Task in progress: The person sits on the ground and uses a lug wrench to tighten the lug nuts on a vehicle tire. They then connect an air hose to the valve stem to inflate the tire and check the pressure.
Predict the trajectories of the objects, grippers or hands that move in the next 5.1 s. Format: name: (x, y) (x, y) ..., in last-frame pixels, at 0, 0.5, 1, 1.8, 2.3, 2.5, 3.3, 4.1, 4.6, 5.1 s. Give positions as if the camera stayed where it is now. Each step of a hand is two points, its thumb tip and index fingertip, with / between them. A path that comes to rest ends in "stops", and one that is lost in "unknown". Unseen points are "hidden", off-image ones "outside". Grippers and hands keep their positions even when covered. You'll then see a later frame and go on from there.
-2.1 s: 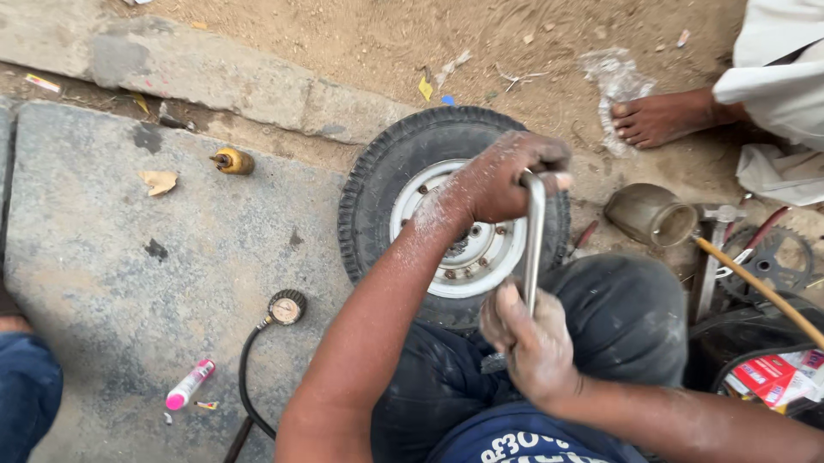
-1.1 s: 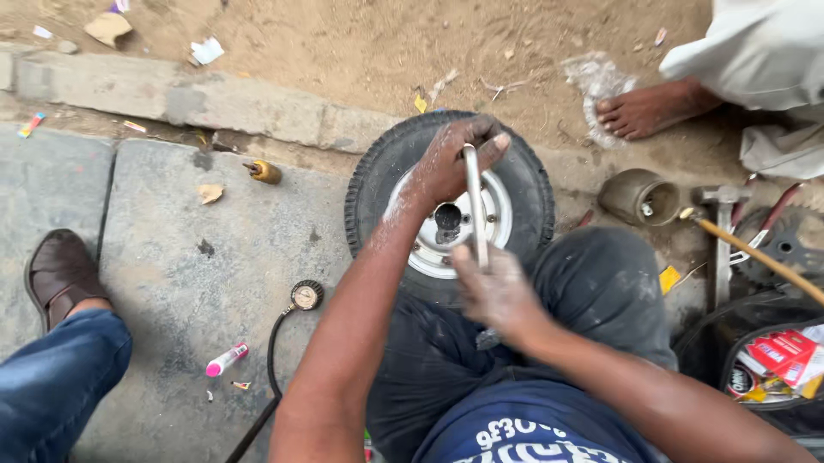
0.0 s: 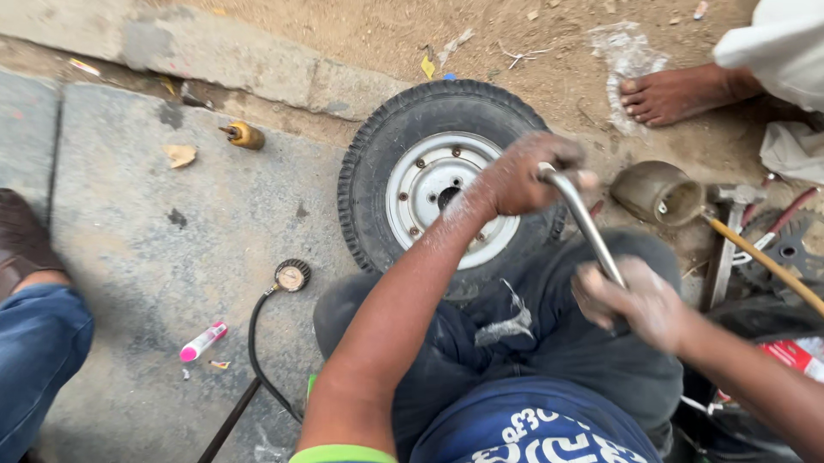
L-shaped steel lug wrench: (577, 208) (583, 181) (589, 236) (607, 262) (580, 248) (574, 235) (572, 276) (544, 286) (543, 291) (555, 281)
left hand: (593, 183)/(557, 186) (594, 158)/(574, 136) (600, 203)/(571, 207) (613, 255)/(605, 245) (592, 226)/(580, 221) (580, 219)/(576, 207) (584, 246)/(569, 230) (552, 254)/(526, 250) (550, 271)/(516, 260) (560, 249)/(544, 252)
right hand: (584, 271)/(609, 308) (589, 273)/(601, 303) (618, 294)/(624, 275) (650, 289)/(678, 278) (590, 295)/(625, 322) (588, 291)/(620, 310) (589, 337)/(598, 294) (566, 356)/(575, 371) (548, 348)/(575, 377) (558, 328)/(576, 324)

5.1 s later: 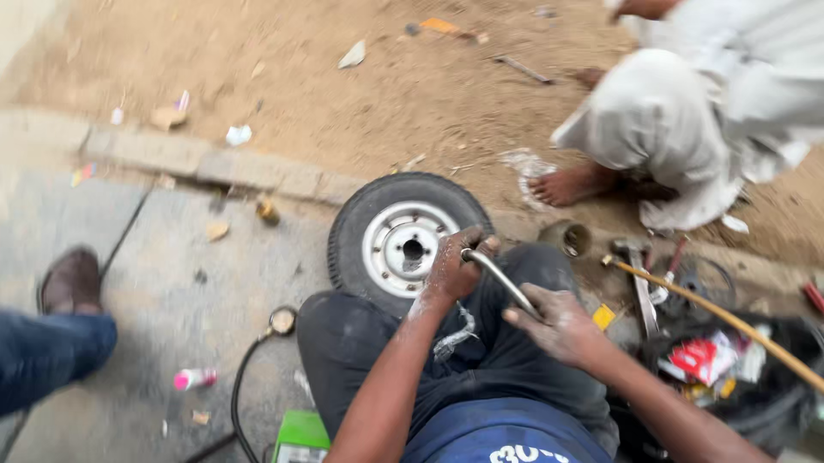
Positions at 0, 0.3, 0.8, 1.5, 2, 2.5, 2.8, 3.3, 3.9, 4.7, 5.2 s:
L-shaped steel lug wrench: (494, 270) (633, 213) (696, 303) hidden hidden hidden hidden hidden hidden hidden hidden
yellow air hose with brass chuck: (721, 313) (721, 313) (721, 313) (721, 313) (728, 271) (742, 260) (763, 190) (747, 216) (660, 348) (583, 220) (598, 335)
left hand: (494, 242)/(483, 250) (479, 240)/(461, 191) (434, 215)/(417, 183) (339, 271)/(326, 252) (312, 286)/(292, 266) (372, 272)/(342, 244) (400, 268)/(364, 223) (671, 205)/(704, 166) (510, 187)/(509, 143) (579, 274)/(570, 280) (587, 297)/(583, 288)
right hand: (503, 308)/(518, 306) (651, 293)/(635, 300) (700, 337)/(704, 317) (541, 283)/(536, 273) (632, 205)/(653, 193) (642, 217)/(651, 177) (764, 242)/(801, 196) (813, 337)/outside (527, 279)/(554, 239) (479, 116)/(485, 68) (417, 155)/(400, 134)

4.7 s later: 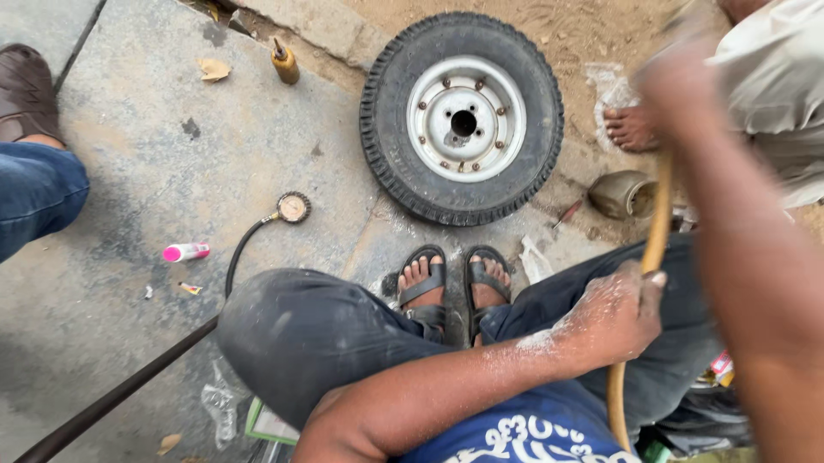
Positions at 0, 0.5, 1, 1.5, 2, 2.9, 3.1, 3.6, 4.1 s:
yellow air hose with brass chuck: (658, 231) (623, 352) (627, 244) (608, 240) (596, 245) (606, 261) (606, 263) stops
left hand: (662, 279)/(645, 285) (648, 310)/(642, 301) (439, 129)/(433, 133) (447, 134)/(437, 142) (452, 141)/(426, 141) (456, 150)/(424, 149) (456, 151)/(424, 150) (458, 153)/(424, 151) (451, 152)/(425, 150)
right hand: (599, 86)/(618, 37) (501, 122)/(487, 98) (485, 154)/(483, 141) (468, 156)/(461, 139) (476, 177)/(464, 147) (478, 177)/(472, 151) (480, 180)/(473, 153) (479, 179)/(473, 154) (467, 183)/(477, 155)

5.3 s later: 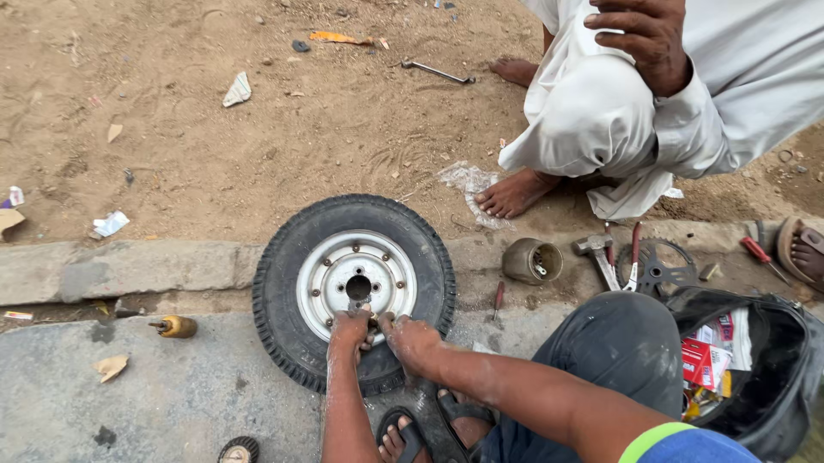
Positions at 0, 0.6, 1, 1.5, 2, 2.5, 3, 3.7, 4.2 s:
left hand: (369, 305)/(365, 315) (368, 307)/(367, 321) (366, 311)/(366, 322) (370, 309)/(363, 326) (369, 312)/(352, 324) stops

